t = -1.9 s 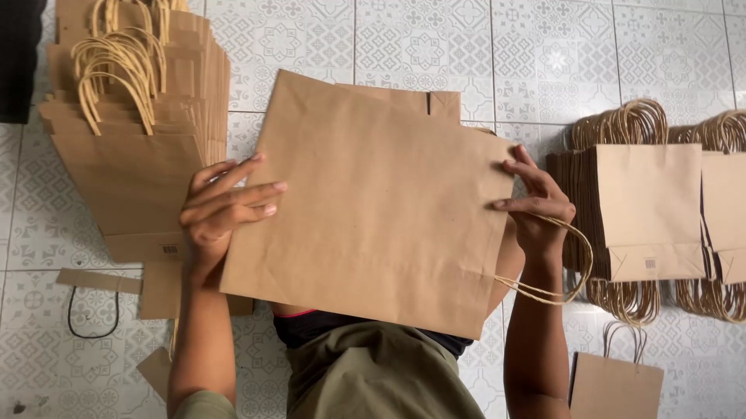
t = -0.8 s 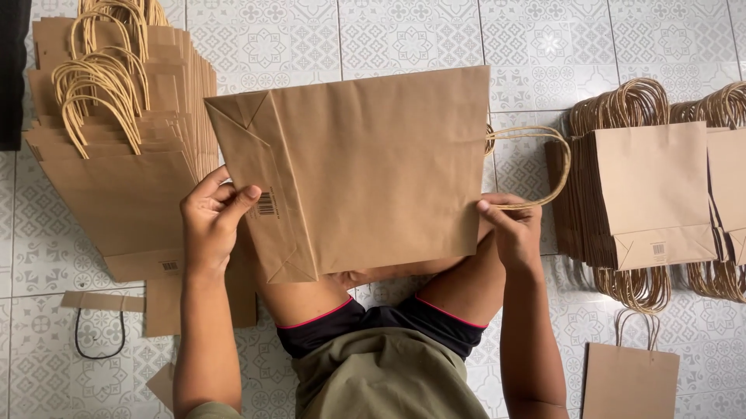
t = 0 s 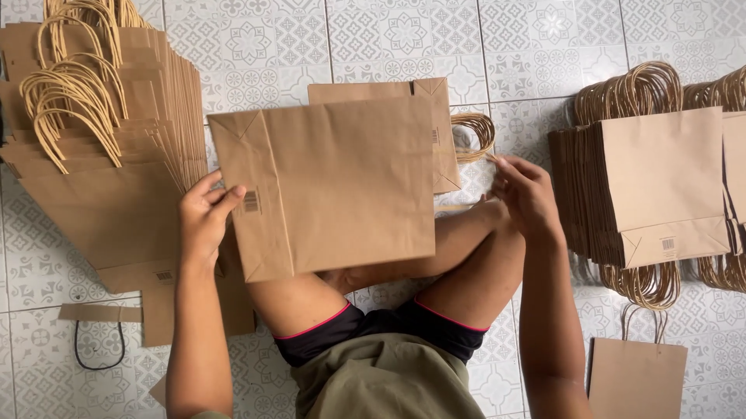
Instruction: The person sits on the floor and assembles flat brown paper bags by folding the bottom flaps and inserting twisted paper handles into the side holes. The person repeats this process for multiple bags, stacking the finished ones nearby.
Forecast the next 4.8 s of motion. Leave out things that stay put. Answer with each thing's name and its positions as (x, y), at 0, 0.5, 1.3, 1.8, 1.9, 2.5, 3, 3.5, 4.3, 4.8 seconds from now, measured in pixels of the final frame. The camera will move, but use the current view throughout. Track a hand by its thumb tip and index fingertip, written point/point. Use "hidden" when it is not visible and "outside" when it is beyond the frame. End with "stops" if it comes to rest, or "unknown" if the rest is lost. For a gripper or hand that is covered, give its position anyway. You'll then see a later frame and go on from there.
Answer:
brown paper bag with twisted handles: (329, 186) (370, 138) (373, 131) (376, 132) (375, 132) (377, 130) (387, 148) stops
brown paper bag with twisted handles: (107, 223) (107, 223) (107, 223) (107, 223) (107, 223) (107, 223) (107, 223) (107, 223) (112, 236) (101, 259)
left hand: (242, 190)/(229, 172) (307, 131)/(291, 120) (317, 124)/(298, 101) (327, 125)/(306, 102) (324, 124)/(301, 106) (323, 126)/(303, 105) (285, 122)/(276, 104) (95, 278)/(81, 270) (126, 298)/(85, 302) (76, 324)/(64, 328)
right hand: (498, 159)/(491, 162) (493, 98)/(497, 91) (429, 107)/(451, 85) (423, 111)/(450, 90) (426, 106)/(454, 85) (422, 107)/(448, 87) (428, 118)/(444, 96) (237, 188)/(246, 189) (132, 248)/(161, 225) (140, 246)/(148, 242)

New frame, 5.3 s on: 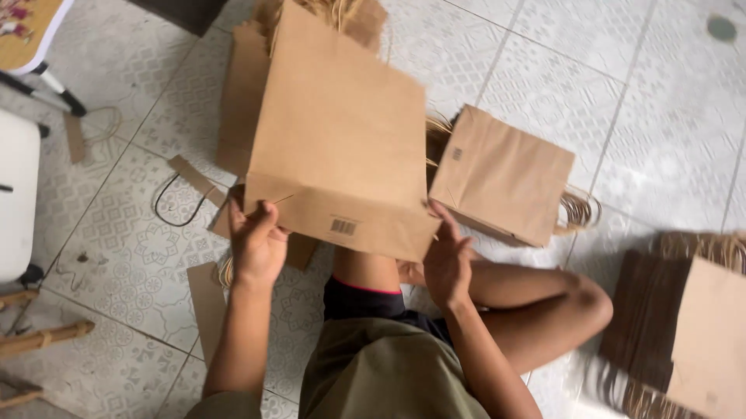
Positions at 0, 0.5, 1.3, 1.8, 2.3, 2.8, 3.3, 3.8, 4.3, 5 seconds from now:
brown paper bag with twisted handles: (344, 140) (496, 261) (505, 320) (519, 275) (555, 268) (519, 235) (549, 242) (520, 230) (529, 220) (518, 231)
left hand: (268, 201)/(249, 181) (444, 291)/(423, 239) (457, 323)/(439, 365) (473, 270)/(458, 315) (511, 250)/(494, 283) (422, 195)/(443, 230) (450, 212)/(469, 259) (454, 230)/(437, 270) (439, 266)/(441, 231) (468, 220)/(466, 181)
right hand: (478, 237)/(437, 197) (467, 335)/(460, 313) (586, 356)/(530, 360) (650, 396)/(582, 344) (539, 275)/(514, 313) (618, 289)/(576, 302) (658, 312)/(607, 291) (570, 282)/(587, 247) (589, 262)/(598, 245) (566, 268)/(581, 245)

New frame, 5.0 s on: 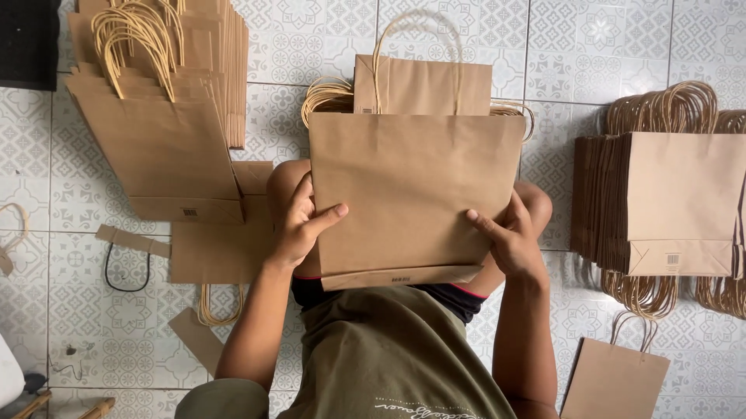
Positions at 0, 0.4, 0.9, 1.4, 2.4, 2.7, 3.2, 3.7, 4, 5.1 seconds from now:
brown paper bag with twisted handles: (411, 196) (414, 196) (420, 201) (446, 167) (371, 179) (384, 142) (419, 94) stops
left hand: (347, 209)/(335, 165) (352, 201)/(341, 168) (347, 194)/(344, 192) (255, 204)/(336, 182) (298, 185)/(285, 166) (319, 137)/(301, 121) (359, 96)/(341, 74) (375, 97)/(344, 93) (382, 95)/(352, 95) (390, 89)/(366, 106)
right hand: (471, 217)/(481, 187) (476, 212)/(486, 199) (475, 215)/(487, 200) (526, 185)/(535, 181) (537, 166)/(527, 171) (539, 131)/(532, 142) (532, 93)/(540, 88) (467, 99)/(487, 109) (468, 98)/(484, 107) (453, 90)/(479, 96)

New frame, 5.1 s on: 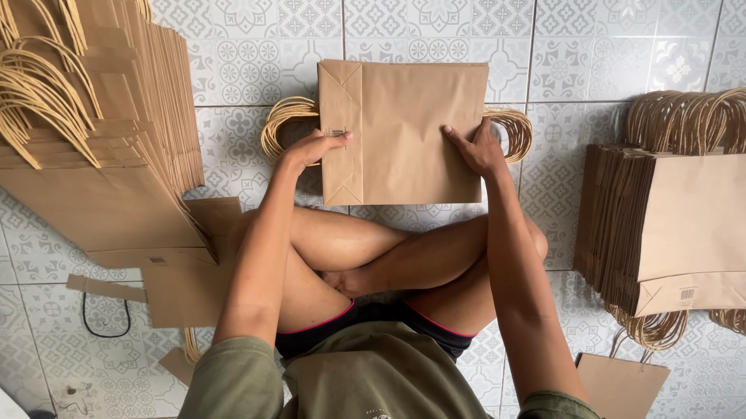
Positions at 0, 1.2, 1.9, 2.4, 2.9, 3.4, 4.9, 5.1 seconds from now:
brown paper bag with twisted handles: (402, 133) (398, 153) stops
brown paper bag with twisted handles: (93, 209) (93, 209) (166, 186) (133, 246) (253, 271) (376, 360) (347, 374) (326, 375)
left hand: (365, 139)/(340, 144) (104, 261)/(91, 253) (128, 261)/(108, 261) (89, 340)/(77, 322) (159, 403)/(164, 400) outside outside outside
right hand: (442, 128)/(476, 124) (204, 266)/(212, 258) (148, 275)/(188, 229) (174, 279)/(177, 240) (380, 277)/(387, 240) outside/(339, 411) (380, 416)/(367, 418) outside/(426, 397)

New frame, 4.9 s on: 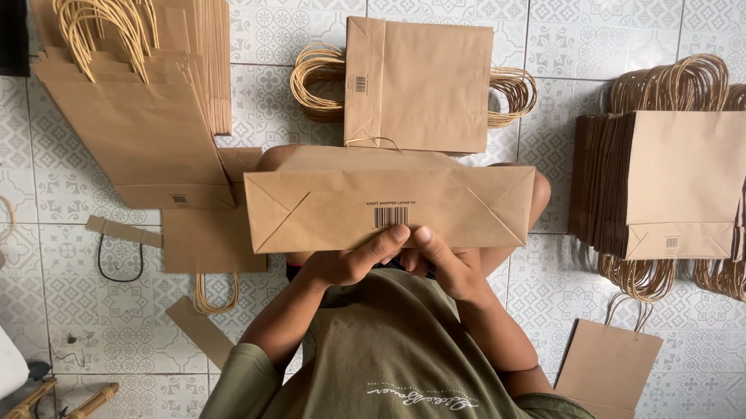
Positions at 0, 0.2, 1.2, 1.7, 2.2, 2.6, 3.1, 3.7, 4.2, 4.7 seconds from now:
brown paper bag with twisted handles: (390, 204) (373, 199) (367, 194) (419, 199) (423, 207) (409, 199) (409, 199) (400, 187) (403, 169) (408, 173)
left hand: (406, 224)/(385, 270) (388, 220)/(367, 260) (281, 197)/(304, 218) (350, 219)/(360, 201) (337, 211)/(343, 229) (317, 196)/(302, 160) (324, 214)/(315, 186) (346, 201)/(344, 182) (261, 219)/(321, 185) (331, 199)/(331, 203)
right hand: (423, 231)/(408, 251) (464, 210)/(469, 193) (553, 200)/(519, 241) (436, 250)/(409, 247) (467, 229)/(453, 204) (513, 210)/(479, 204) (518, 215)/(495, 198) (495, 226)/(492, 197) (472, 239)/(495, 175) (460, 218)/(471, 189)

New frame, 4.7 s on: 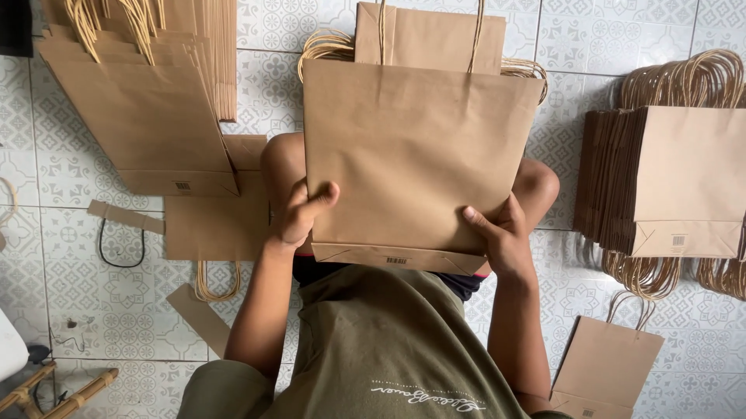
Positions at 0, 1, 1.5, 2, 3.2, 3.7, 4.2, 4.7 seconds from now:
brown paper bag with twisted handles: (414, 165) (445, 115) (441, 142) (385, 145) (451, 129) (445, 137) (397, 130) (425, 108)
left hand: (335, 190)/(335, 194) (344, 145)/(297, 100) (365, 167)/(372, 155) (317, 175)/(317, 164) (397, 207)/(404, 184) (416, 227)/(425, 204) (416, 181)/(380, 112) (401, 179)/(419, 127)
right hand: (465, 212)/(477, 183) (470, 229)/(485, 194) (384, 245)/(388, 192) (471, 199)/(478, 168) (479, 162)/(514, 85) (466, 164)/(459, 123) (431, 194)/(430, 138) (429, 167)/(443, 143)

